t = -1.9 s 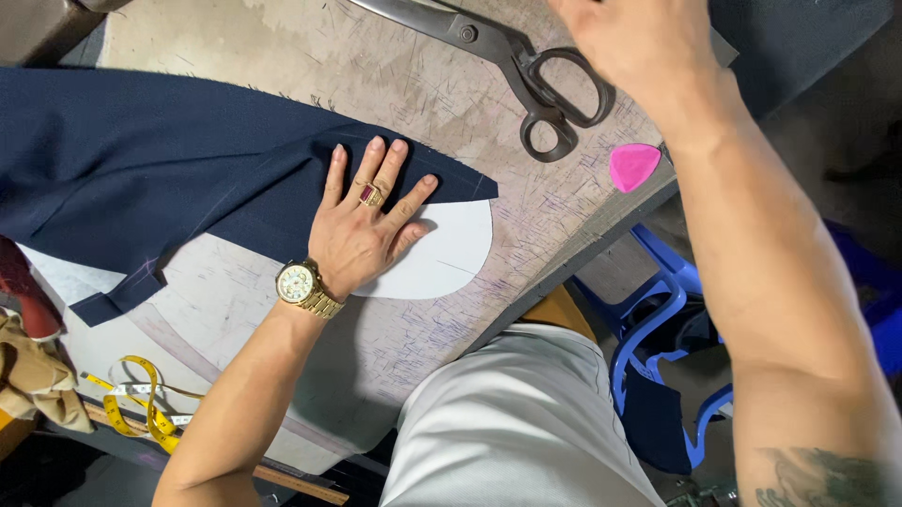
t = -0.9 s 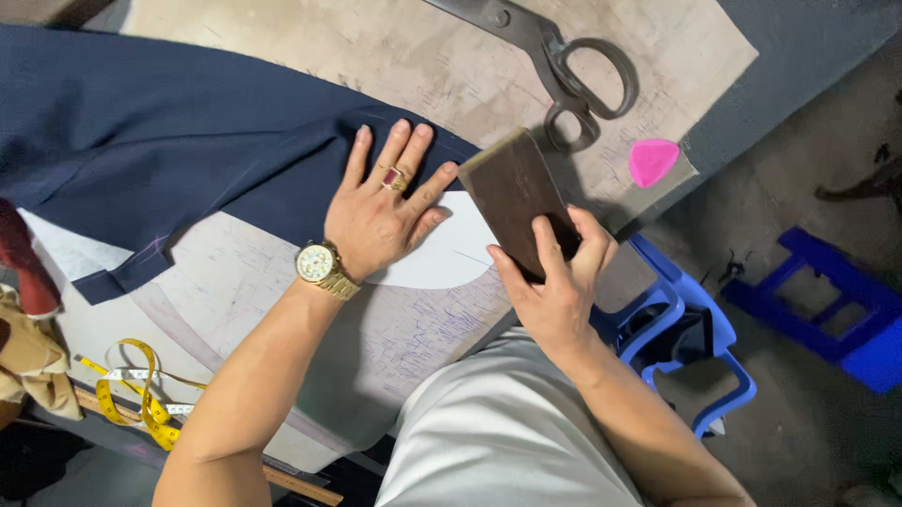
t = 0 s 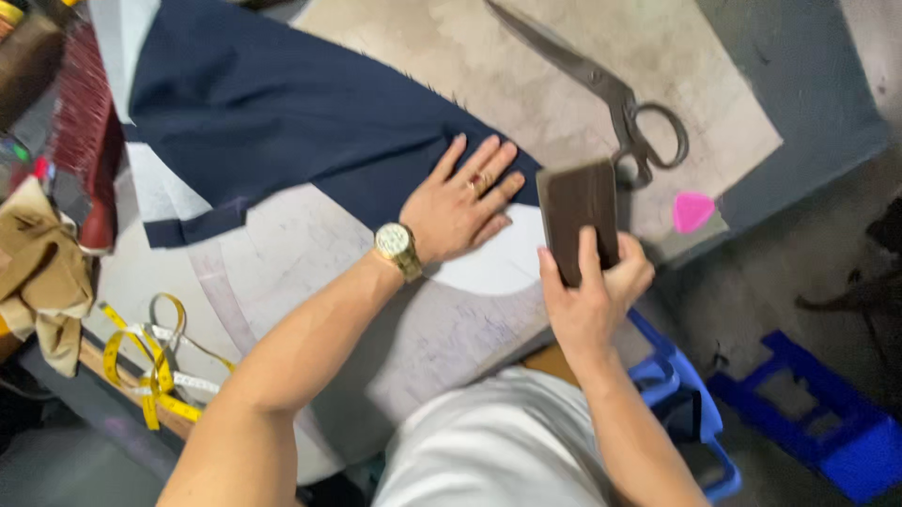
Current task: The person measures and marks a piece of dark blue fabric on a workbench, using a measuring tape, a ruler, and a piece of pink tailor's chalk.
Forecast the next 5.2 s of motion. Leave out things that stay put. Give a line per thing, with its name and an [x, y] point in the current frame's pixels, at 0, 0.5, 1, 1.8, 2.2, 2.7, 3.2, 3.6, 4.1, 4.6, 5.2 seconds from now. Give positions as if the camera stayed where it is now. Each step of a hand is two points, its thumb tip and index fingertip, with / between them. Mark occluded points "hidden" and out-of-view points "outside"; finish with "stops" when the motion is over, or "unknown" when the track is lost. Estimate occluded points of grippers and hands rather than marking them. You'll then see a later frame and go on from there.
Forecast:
dark blue fabric piece with white interfacing: [303, 113] [303, 113] [329, 136] [425, 206] [425, 206] [425, 206] [425, 206] [425, 206] [425, 206] [335, 196] [292, 202]
dark brown rectangular block: [579, 218] [742, 90] [749, 9] stops
pink tailor's chalk: [692, 211] [692, 211] [692, 211] [705, 194] [636, 187] [582, 162] [570, 166] [577, 177] [660, 203] [619, 235] [619, 235]
clear curved plastic ruler: [218, 296] [218, 296] [218, 296] [255, 334] [464, 251] [554, 182] [555, 185] [561, 190] [311, 351] [175, 457] [175, 457]
left hand: [513, 207]/[527, 163] [521, 182]/[523, 154] [348, 257]/[355, 262] [317, 417]/[315, 426] [491, 287]/[487, 280] [543, 194]/[542, 189] [543, 189]/[542, 192] [545, 189]/[544, 194] [327, 374]/[318, 356] [288, 304]/[291, 311] [302, 291]/[274, 270]
right hand: [542, 236]/[581, 215] [689, 137]/[736, 113] [692, 160]/[707, 138] [698, 196]/[706, 200] [637, 193]/[642, 193] [592, 167]/[585, 156] [576, 173]/[570, 152] [586, 185]/[577, 176] [671, 201]/[660, 191] [593, 210]/[618, 177] [387, 224]/[372, 185]

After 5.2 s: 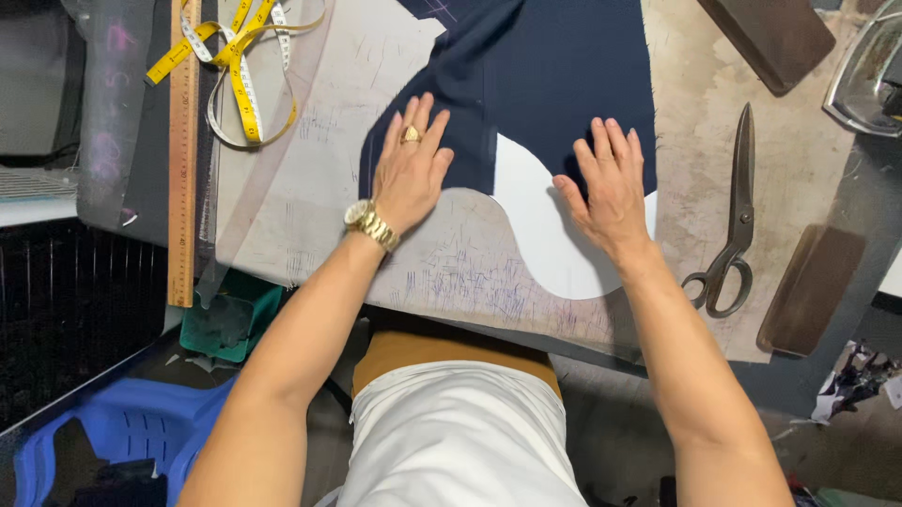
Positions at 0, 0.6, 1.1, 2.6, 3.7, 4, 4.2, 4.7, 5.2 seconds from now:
dark blue fabric piece with white interfacing: [536, 92] [522, 84] [592, 184] stops
yellow and white measuring tape: [240, 63] [240, 63] [234, 57] [283, 111] [443, 258] [449, 260] [449, 260] [452, 258] [441, 251]
left hand: [442, 148]/[446, 112] [372, 207]/[370, 168] [187, 170]/[195, 145] [493, 316]/[502, 298] [610, 289]/[607, 292] [609, 287]/[607, 290] [610, 286]/[607, 289] [609, 283]/[606, 288] [576, 297]/[576, 294]
right hand: [555, 176]/[577, 143] [551, 214]/[564, 177] [543, 255]/[548, 244] [529, 301]/[531, 293] [620, 287]/[626, 294] [619, 284]/[627, 292] [619, 284]/[626, 293] [616, 289]/[616, 292] [617, 289]/[617, 292]

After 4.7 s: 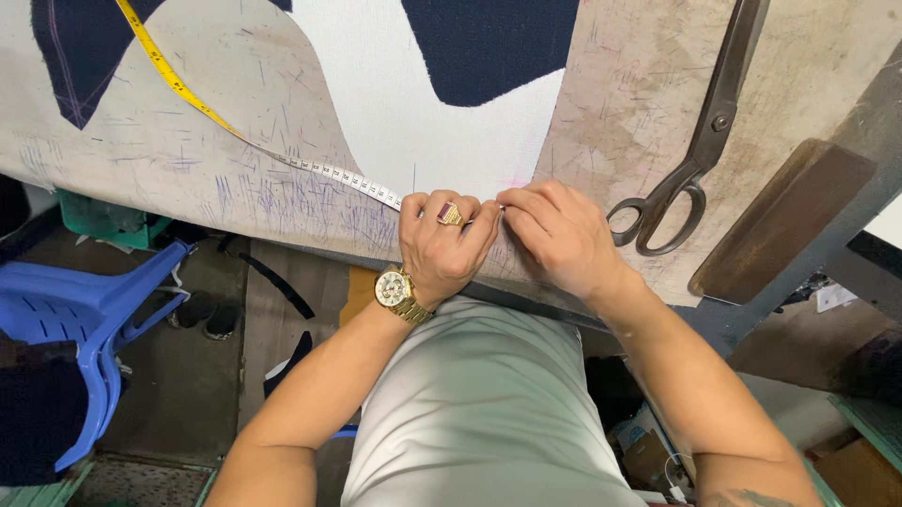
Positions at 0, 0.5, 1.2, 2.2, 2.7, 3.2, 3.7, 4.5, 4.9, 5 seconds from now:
yellow and white measuring tape: [268, 151] [244, 138] [246, 136] [183, 51] outside outside outside outside outside outside
left hand: [496, 205]/[492, 210] [448, 221]/[449, 218] [445, 215]/[443, 222] [407, 215]/[406, 213] [405, 215]/[403, 212] [379, 201]/[382, 196] [381, 203]/[381, 198] [351, 162]/[352, 157] stops
right hand: [505, 214]/[509, 216] [500, 217]/[507, 217] [463, 225]/[471, 225] [458, 223]/[469, 228] [420, 222]/[425, 230] [418, 226]/[427, 231] [392, 212]/[393, 220] stops

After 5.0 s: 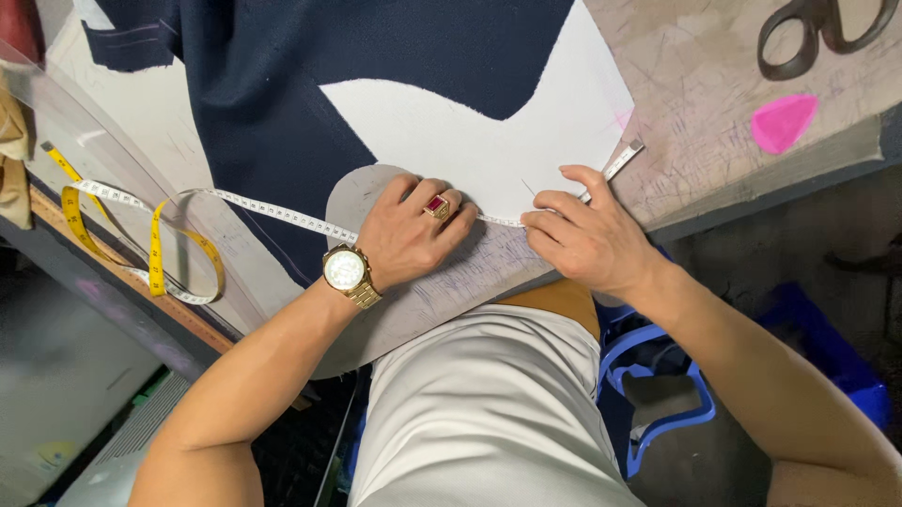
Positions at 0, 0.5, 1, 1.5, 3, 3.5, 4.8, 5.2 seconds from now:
yellow and white measuring tape: [237, 199] [230, 202] [226, 200] [222, 199] [179, 189] [163, 189] [141, 190] [135, 194]
left hand: [470, 213]/[470, 209] [469, 213]/[467, 210] [470, 217]/[467, 211] [438, 197]/[438, 193] [399, 173]/[398, 168] [394, 177]/[392, 168] [333, 165]/[332, 162] [328, 164]/[328, 170]
right hand: [522, 224]/[532, 233] [522, 223]/[533, 236] [480, 215]/[486, 232] [484, 214]/[489, 232] [446, 196]/[449, 214] [405, 177]/[411, 192] [394, 166]/[392, 178] [352, 168]/[351, 175]

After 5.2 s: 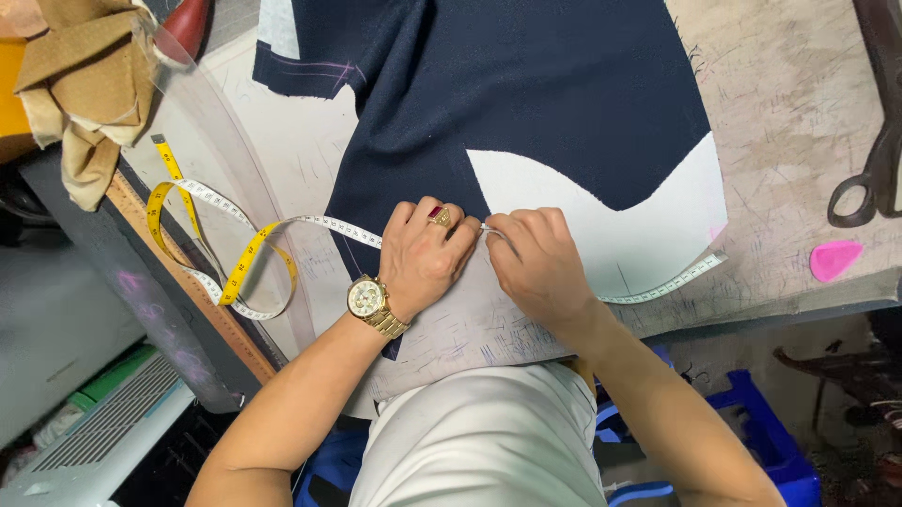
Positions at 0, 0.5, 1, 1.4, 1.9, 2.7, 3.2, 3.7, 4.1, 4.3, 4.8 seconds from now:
yellow and white measuring tape: [289, 221] [264, 252] [253, 255] [254, 253] [257, 254] [245, 260] [247, 290] stops
left hand: [480, 229]/[471, 231] [424, 249]/[416, 247] [413, 227]/[415, 238] [427, 229]/[427, 234] [429, 233]/[428, 237] [405, 237]/[415, 241] [384, 269]/[391, 268] [385, 264]/[390, 262] [384, 261]/[388, 268] stops
right hand: [492, 233]/[490, 239] [477, 226]/[481, 235] [474, 226]/[480, 234] [472, 221]/[483, 233] [474, 222]/[482, 234] [443, 233]/[455, 240] [439, 236]/[445, 247] stops

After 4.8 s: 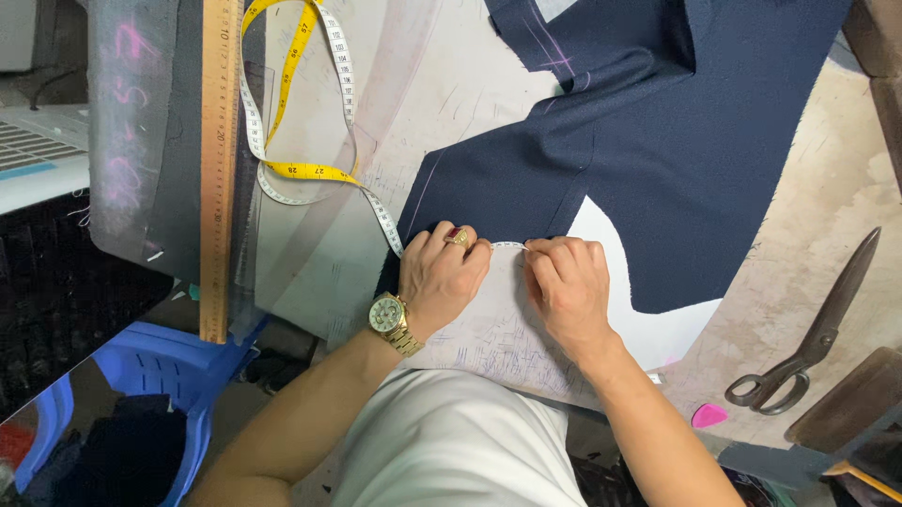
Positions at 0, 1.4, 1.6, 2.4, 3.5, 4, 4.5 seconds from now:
yellow and white measuring tape: [324, 172] [298, 185] [299, 183] [295, 183] [297, 216] stops
left hand: [485, 244]/[477, 251] [445, 262]/[444, 267] [445, 259]/[441, 269] [450, 261]/[444, 270] [416, 284]/[414, 285] [416, 280]/[414, 285] [411, 289]/[409, 288]
right hand: [534, 253]/[529, 261] [501, 249]/[488, 243] [499, 248]/[488, 243] [470, 262]/[454, 249] [460, 256]/[446, 255] [461, 257]/[449, 256] [425, 279]/[416, 273]

